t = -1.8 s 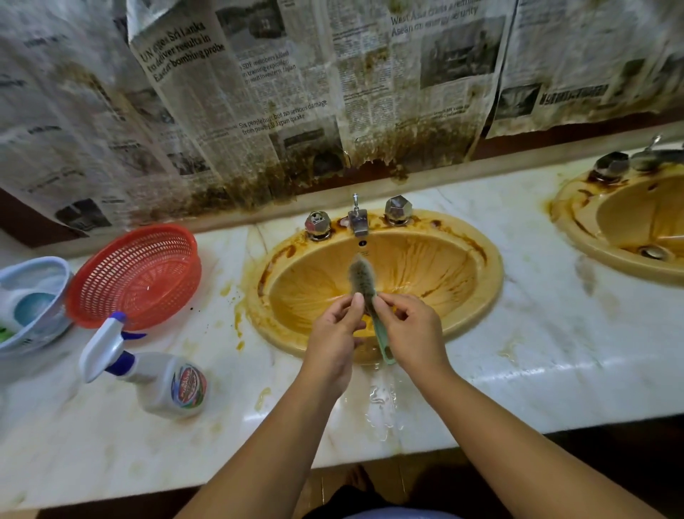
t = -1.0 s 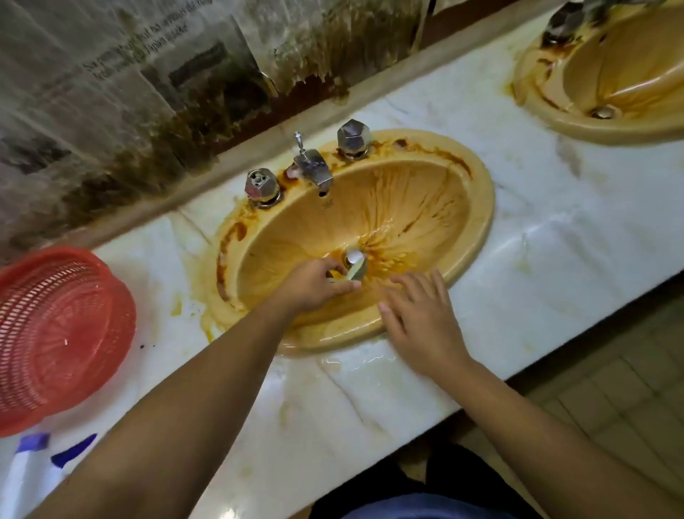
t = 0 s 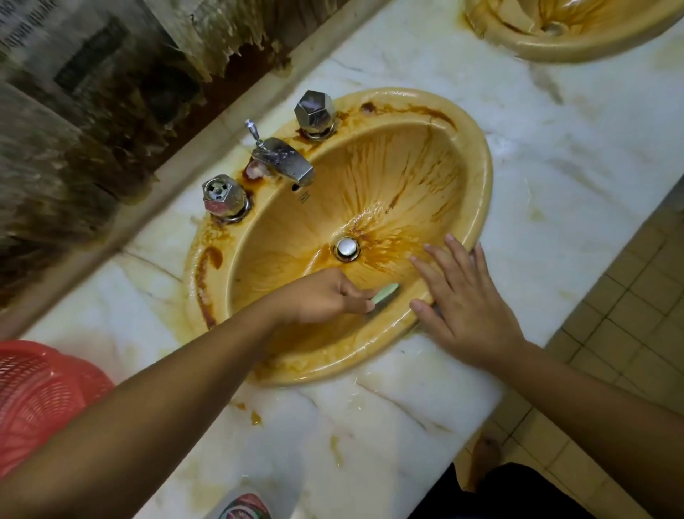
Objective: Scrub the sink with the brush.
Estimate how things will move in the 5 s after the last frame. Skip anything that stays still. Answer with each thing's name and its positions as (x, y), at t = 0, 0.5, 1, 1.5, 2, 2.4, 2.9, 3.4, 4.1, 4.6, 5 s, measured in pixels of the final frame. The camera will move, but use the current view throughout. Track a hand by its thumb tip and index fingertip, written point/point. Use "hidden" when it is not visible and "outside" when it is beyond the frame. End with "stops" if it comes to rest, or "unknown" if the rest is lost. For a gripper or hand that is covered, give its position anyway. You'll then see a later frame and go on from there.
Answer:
green scrub brush: (381, 295) (333, 301) (398, 276) (400, 270) (405, 274) (378, 296) (401, 267) (358, 285) (433, 235) (418, 242) (420, 236)
left hand: (369, 307)/(348, 323) (328, 309)/(308, 323) (389, 290)/(368, 308) (393, 282)/(373, 301) (395, 282)/(377, 301) (367, 304)/(351, 324) (388, 280)/(368, 294) (351, 292)/(335, 310) (428, 252)/(422, 263) (413, 252)/(414, 266) (414, 246)/(416, 259)
right hand: (417, 297)/(420, 255) (417, 297)/(418, 256) (416, 298)/(418, 258) (416, 297)/(419, 258) (416, 296)/(426, 251) (416, 297)/(428, 248) (415, 295)/(429, 247) (415, 296)/(430, 248) (452, 258)/(465, 210) (490, 210)/(492, 162) (494, 211)/(500, 170)

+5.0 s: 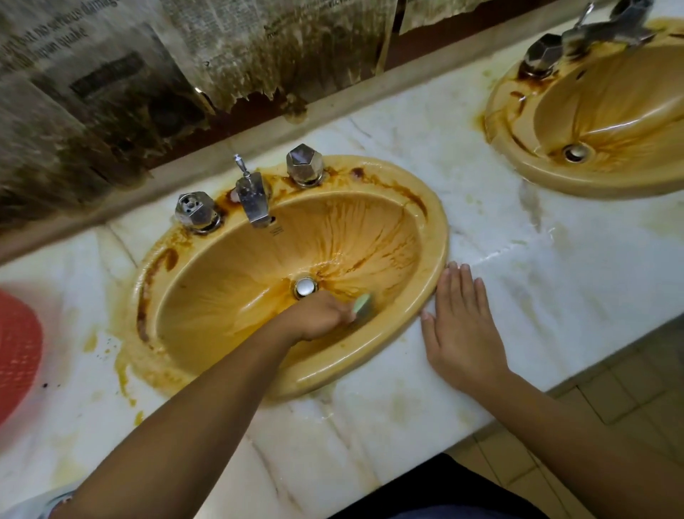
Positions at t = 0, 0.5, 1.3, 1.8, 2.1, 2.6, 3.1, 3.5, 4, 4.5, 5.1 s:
green scrub brush: (360, 306) (331, 292) (339, 303) (346, 324) (334, 289) (379, 292) (398, 266) (387, 272) (392, 256) (402, 243) (320, 276)
left hand: (352, 313)/(347, 326) (328, 304)/(319, 302) (336, 313)/(324, 328) (335, 332)/(321, 350) (333, 302)/(327, 308) (375, 300)/(364, 317) (393, 276)/(392, 299) (386, 280)/(382, 299) (391, 266)/(390, 280) (399, 251)/(399, 267) (325, 292)/(307, 279)
right hand: (430, 309)/(452, 272) (431, 310)/(451, 275) (429, 310)/(450, 275) (430, 311)/(451, 274) (431, 311)/(450, 274) (430, 311)/(449, 273) (444, 303)/(457, 266) (459, 245)/(450, 211) (459, 233)/(443, 201) (450, 213)/(431, 183) (449, 214)/(431, 184)

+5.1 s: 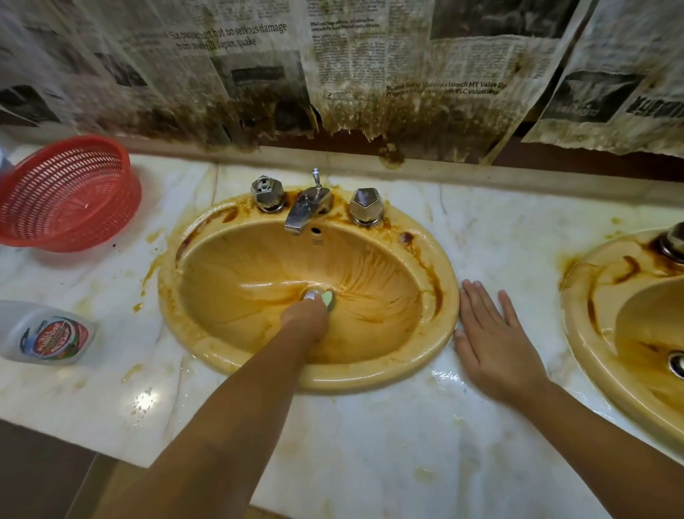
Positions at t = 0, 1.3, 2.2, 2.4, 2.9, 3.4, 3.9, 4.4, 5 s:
green scrub brush: (326, 300) (400, 284) (390, 280) (383, 293) (366, 266) (368, 279) (355, 259) (330, 289) (347, 256)
left hand: (318, 315)/(316, 295) (406, 292)/(412, 309) (385, 290)/(393, 301) (386, 296)/(393, 308) (373, 272)/(382, 292) (369, 278)/(375, 291) (362, 262)/(373, 278) (340, 300)/(331, 296) (358, 261)/(372, 268)
right hand: (460, 328)/(466, 289) (464, 273)/(458, 241) (444, 239)/(428, 213) (444, 238)/(426, 213) (442, 236)/(423, 213) (429, 223)/(408, 204) (419, 213)/(397, 199) stops

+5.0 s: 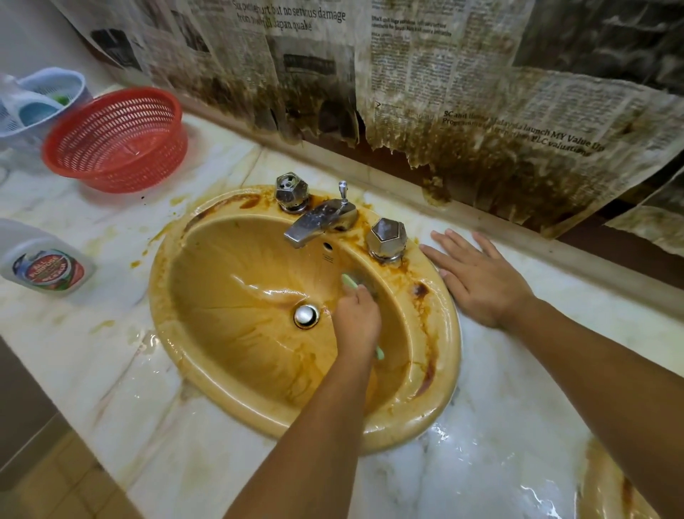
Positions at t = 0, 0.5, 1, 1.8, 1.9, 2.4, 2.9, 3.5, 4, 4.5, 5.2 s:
green scrub brush: (351, 285) (350, 286) (328, 263) (331, 299) (325, 278) (302, 257) (313, 288) (332, 283) (342, 267) (362, 300) (375, 343)
left hand: (360, 294)/(373, 307) (359, 292)/(366, 300) (338, 271)/(348, 284) (340, 303)/(343, 313) (333, 279)/(340, 295) (309, 262)/(316, 274) (319, 294)/(316, 300) (343, 289)/(351, 296) (353, 275)/(364, 298) (369, 300)/(376, 323) (376, 344)/(371, 367)
right hand: (444, 267)/(427, 241) (432, 255)/(419, 236) (416, 240)/(400, 221) (417, 239)/(400, 222) (418, 239)/(400, 221) (416, 238)/(398, 220) (415, 239)/(398, 220) (415, 240)/(398, 220) (416, 239)/(400, 221) (417, 240)/(402, 220) (428, 256)/(415, 233)

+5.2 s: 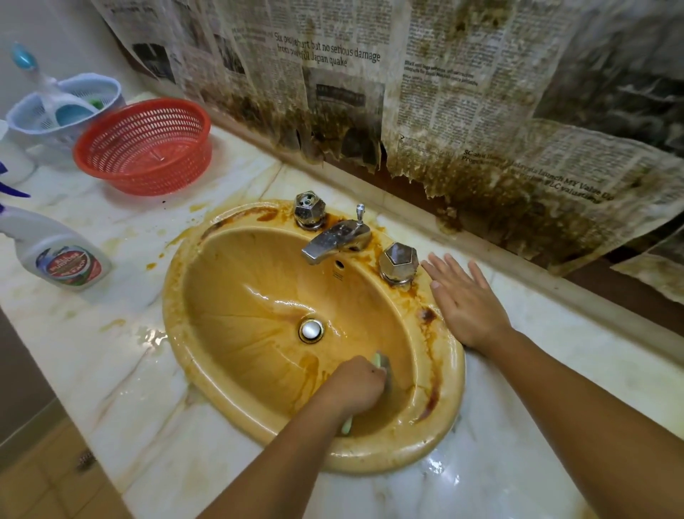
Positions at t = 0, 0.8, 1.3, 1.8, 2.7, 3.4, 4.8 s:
green scrub brush: (379, 364) (403, 378) (387, 415) (368, 417) (393, 317) (440, 328) (429, 434)
left hand: (381, 365)/(374, 387) (406, 392)/(390, 414) (378, 436)/(385, 390) (353, 425)/(378, 386) (383, 322)/(392, 311) (418, 327)/(443, 308) (406, 432)/(444, 409)
right hand: (438, 283)/(425, 259) (454, 351)/(466, 320) (453, 405)/(476, 367) (423, 445)/(462, 404) (437, 388)/(462, 354) (459, 369)/(472, 332) (466, 445)/(472, 401)

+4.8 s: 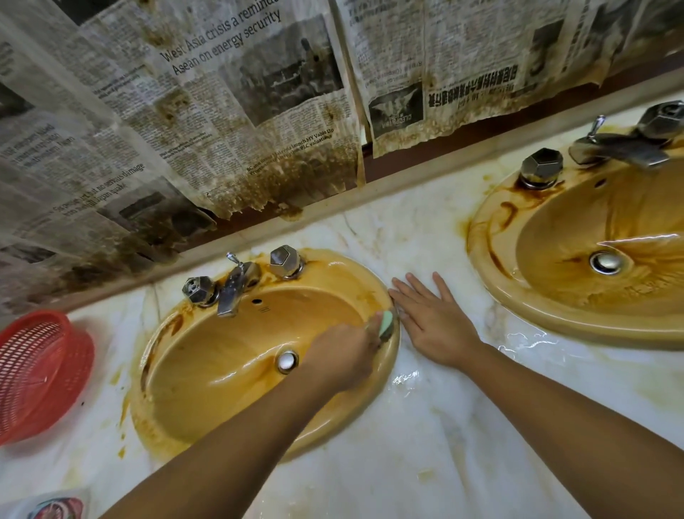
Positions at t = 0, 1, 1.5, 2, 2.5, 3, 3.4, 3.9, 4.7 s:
green scrub brush: (385, 325) (378, 300) (324, 260) (368, 288) (376, 319) (390, 317) (399, 357) (393, 375) (400, 375)
left hand: (373, 339)/(380, 306) (368, 306)/(369, 282) (319, 268)/(311, 259) (362, 300)/(357, 294) (368, 328)/(367, 302) (381, 330)/(387, 302) (386, 372)/(403, 339) (379, 384)/(395, 349) (383, 393)/(401, 371)
right hand: (403, 309)/(391, 287) (405, 316)/(394, 289) (404, 314)/(394, 288) (403, 314)/(393, 287) (414, 329)/(405, 302) (415, 370)/(423, 336) (410, 393)/(427, 357) (411, 398)/(428, 363) (410, 402)/(425, 361)

